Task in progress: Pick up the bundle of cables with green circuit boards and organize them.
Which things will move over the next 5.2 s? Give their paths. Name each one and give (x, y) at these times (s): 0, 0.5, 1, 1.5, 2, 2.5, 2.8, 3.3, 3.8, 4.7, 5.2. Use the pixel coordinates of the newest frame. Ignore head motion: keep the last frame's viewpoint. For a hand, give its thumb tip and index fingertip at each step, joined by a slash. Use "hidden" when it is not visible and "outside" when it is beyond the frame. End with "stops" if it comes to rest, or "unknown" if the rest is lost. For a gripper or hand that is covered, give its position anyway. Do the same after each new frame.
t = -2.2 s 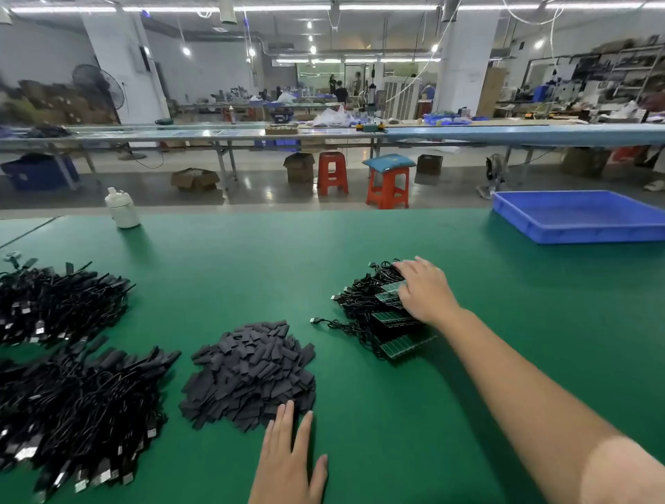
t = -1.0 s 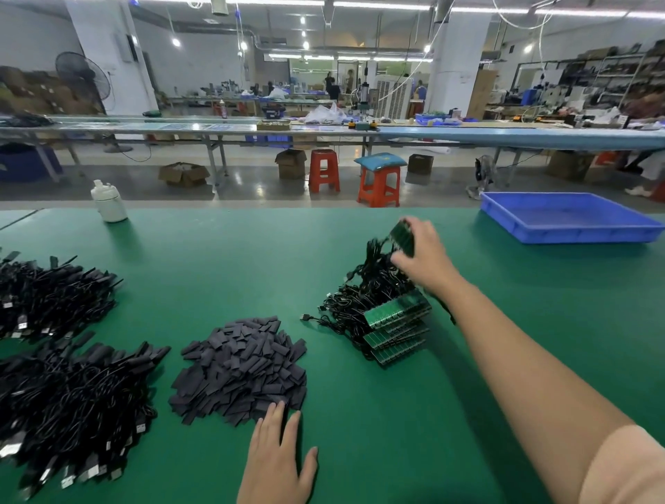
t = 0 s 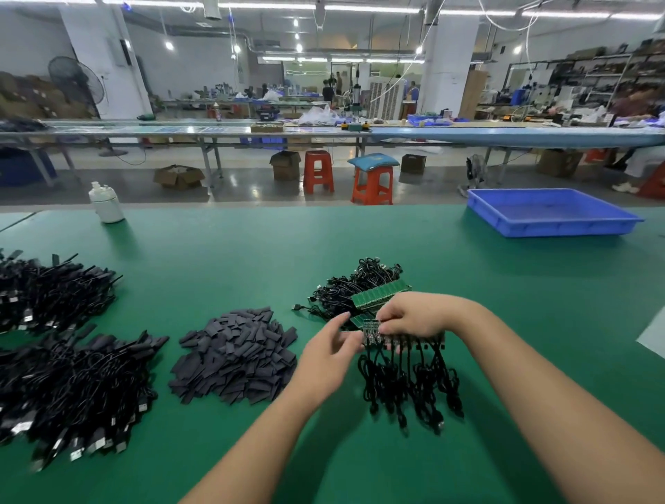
green circuit board strip with black cables: (407, 374) (400, 387) (401, 396) (404, 378) (397, 379) stops
black USB cable with small circuit board: hidden hidden hidden (314, 402) (356, 436) (359, 438) (358, 440) (360, 443) (361, 445) (357, 436) (357, 436)
black heat shrink sleeve: hidden hidden hidden hidden hidden hidden hidden (245, 408) (286, 410) (292, 411) (295, 411)
left hand: (362, 334)/(353, 311) (361, 347)/(355, 362) (345, 346)/(346, 367) (324, 354)/(307, 373) (274, 378)/(275, 383) (254, 367)/(246, 369) (239, 376)/(239, 373) (255, 411)/(252, 397) (281, 415)/(289, 399) (299, 417)/(301, 401) (299, 414)/(304, 406)
right hand: (377, 331)/(394, 337) (358, 338)/(366, 349) (350, 340)/(361, 351) (344, 327)/(338, 318) (312, 402)/(307, 408) (318, 410)/(314, 401) (317, 411)/(312, 403) (317, 413)/(312, 408) (318, 413)/(313, 409) (320, 412)/(315, 416) (321, 412)/(315, 415)

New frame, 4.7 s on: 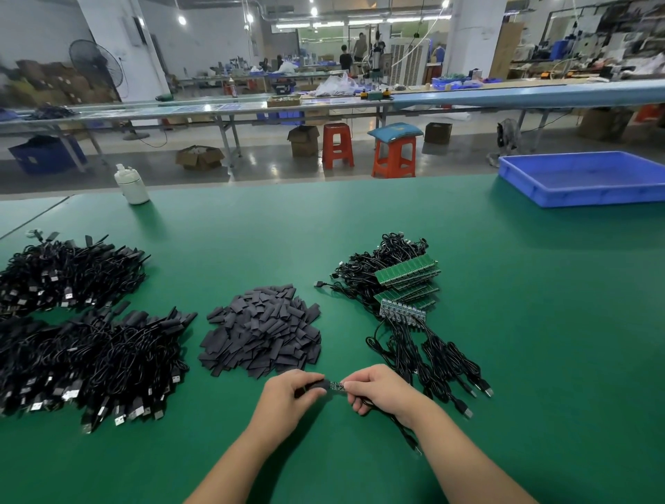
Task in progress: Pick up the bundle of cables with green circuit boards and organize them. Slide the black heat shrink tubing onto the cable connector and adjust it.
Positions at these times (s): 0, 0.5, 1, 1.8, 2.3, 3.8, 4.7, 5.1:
green circuit board strip with black cables: (424, 355) (424, 355) (424, 355) (424, 355) (424, 355) (405, 362) (387, 366) (413, 340)
black USB cable with small circuit board: (382, 410) (382, 411) (382, 412) (384, 416) (347, 378) hidden hidden hidden
black USB cable with small circuit board: hidden hidden hidden hidden hidden hidden (345, 347) (316, 351)
black heat shrink sleeve: (317, 386) (320, 386) (335, 388) (351, 355) (361, 336) hidden hidden hidden
left hand: (324, 391)/(325, 376) (324, 389)/(329, 380) (335, 383)/(340, 379) (329, 393)/(336, 383) (348, 397)/(349, 387) (278, 343)/(284, 327) (338, 306)/(337, 316) (302, 307)/(303, 318)
right hand: (345, 387)/(339, 390) (345, 387)/(340, 390) (343, 388)/(338, 394) (347, 386)/(336, 395) (356, 350)/(346, 344) (378, 316)/(383, 309) (350, 297)/(351, 302) (407, 285)/(404, 277)

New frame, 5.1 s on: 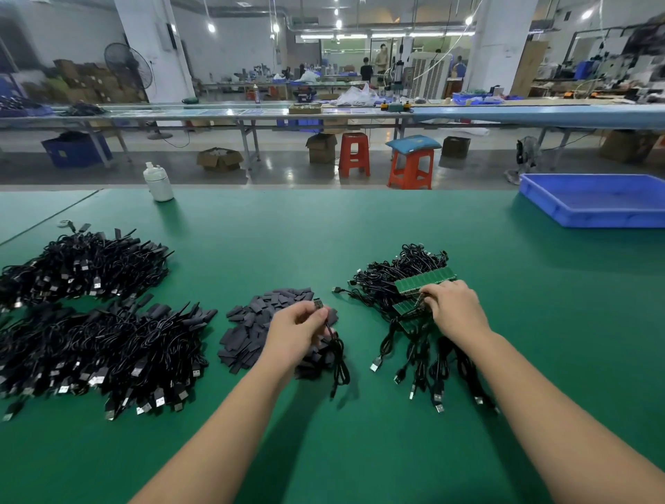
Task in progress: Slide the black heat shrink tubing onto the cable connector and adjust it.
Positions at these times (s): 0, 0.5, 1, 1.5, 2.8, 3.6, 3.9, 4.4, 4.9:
black USB cable with small circuit board: (338, 355) (371, 397) (385, 422) (388, 425) (392, 431) stops
black heat shrink sleeve: hidden hidden hidden (288, 350) (327, 390) (329, 390) (330, 394) (336, 399) (338, 396)
left hand: (326, 310)/(326, 322) (343, 349)/(342, 349) (280, 363)/(278, 356) (290, 352)/(292, 347) (333, 393)/(339, 382) (332, 394)/(340, 385) (335, 399)/(342, 388) (338, 399)/(343, 393) (339, 394)/(344, 389)
right hand: (428, 297)/(424, 288) (347, 349)/(340, 370) (354, 379)/(347, 380) (354, 388)/(348, 385) (354, 394)/(350, 406) stops

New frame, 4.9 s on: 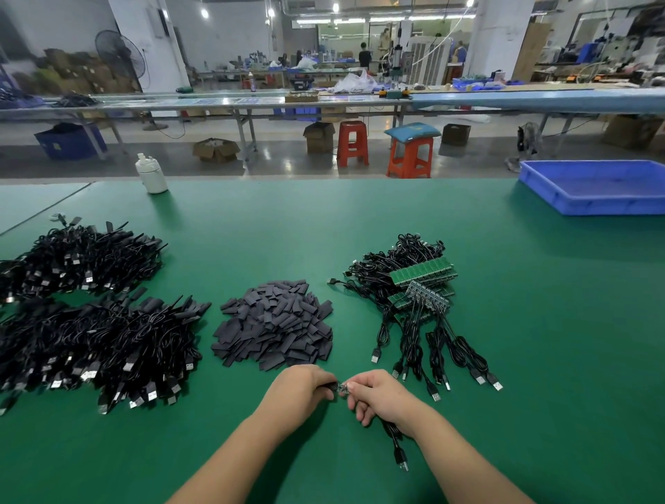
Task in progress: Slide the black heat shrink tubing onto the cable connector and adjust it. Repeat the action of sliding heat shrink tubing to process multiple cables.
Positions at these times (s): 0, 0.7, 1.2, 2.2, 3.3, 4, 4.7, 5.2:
green circuit board strip with black cables: (429, 336) (429, 336) (429, 336) (429, 336) (429, 336) (429, 336) (419, 339) (412, 362)
black USB cable with small circuit board: (387, 424) (387, 426) (388, 433) (167, 331) (144, 334) hidden hidden hidden
black heat shrink sleeve: (331, 388) (343, 395) (290, 366) (189, 311) (170, 303) stops
left hand: (333, 386)/(338, 381) (344, 394)/(351, 385) (340, 398)/(343, 387) (186, 325)/(185, 330) (169, 342)/(157, 312) (214, 331)/(207, 305) (276, 350)/(263, 333) (284, 350)/(282, 332)
right hand: (347, 385)/(342, 396) (351, 391)/(335, 391) (356, 389)/(336, 387) (352, 391)/(353, 367) (355, 391)/(351, 366) (355, 391)/(351, 370) (415, 296)/(427, 281) (384, 306)/(385, 311)

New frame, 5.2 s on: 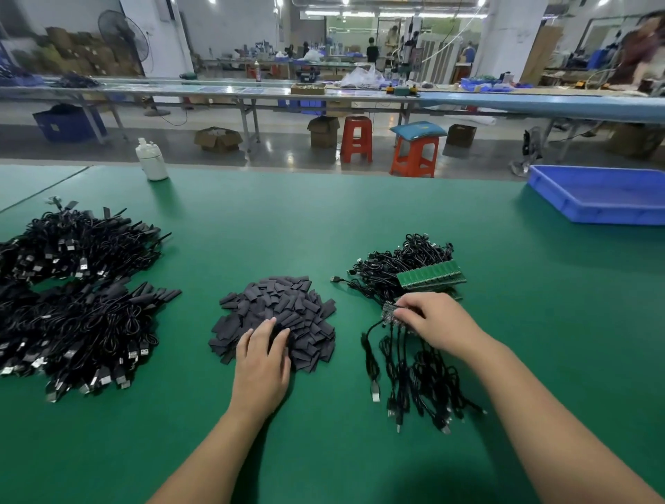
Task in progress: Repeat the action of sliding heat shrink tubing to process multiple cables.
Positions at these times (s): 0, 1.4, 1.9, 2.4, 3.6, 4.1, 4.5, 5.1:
green circuit board strip with black cables: (418, 368) (402, 398) (411, 386) stops
black USB cable with small circuit board: (370, 355) (346, 394) (339, 415) (337, 422) (345, 427) stops
black heat shrink sleeve: hidden hidden hidden (257, 362) (287, 386) (289, 390) (292, 391) (297, 391)
left hand: (285, 349)/(283, 331) (337, 335)/(333, 350) (307, 361)/(309, 367) (267, 363)/(262, 364) (279, 385)/(291, 384) (285, 393)/(292, 380) (294, 397)/(300, 382) (296, 398)/(305, 383)
right hand: (393, 308)/(393, 314) (353, 326)/(342, 330) (315, 379)/(310, 380) (326, 389)/(317, 377) (317, 397)/(313, 387) (320, 397)/(314, 390) stops

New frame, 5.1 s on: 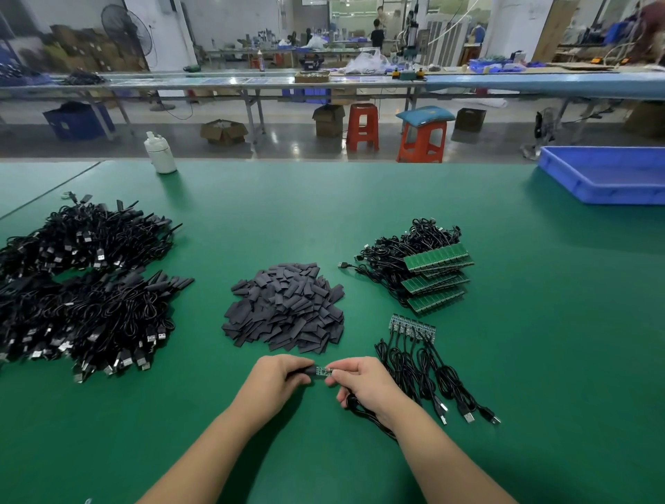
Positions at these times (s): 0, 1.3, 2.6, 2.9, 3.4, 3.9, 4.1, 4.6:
green circuit board strip with black cables: (419, 365) (419, 365) (419, 365) (419, 365) (419, 365) (407, 393) (407, 398) (409, 407)
black USB cable with small circuit board: (359, 406) (359, 414) (361, 415) (360, 416) (330, 392) (157, 329) stops
black heat shrink sleeve: (308, 371) (322, 377) (327, 377) (331, 357) (338, 324) hidden hidden hidden
left hand: (307, 378)/(316, 364) (323, 378)/(331, 370) (328, 380)/(329, 368) (316, 381)/(327, 366) (337, 377)/(336, 376) (184, 346)/(171, 322) (186, 361)/(185, 357) (271, 346)/(281, 332)
right hand: (335, 375)/(327, 370) (334, 379)/(324, 376) (336, 380)/(323, 372) (335, 379)/(318, 374) (344, 337)/(339, 331) (395, 338)/(395, 343) (394, 349)/(400, 329) (383, 338)/(381, 339)

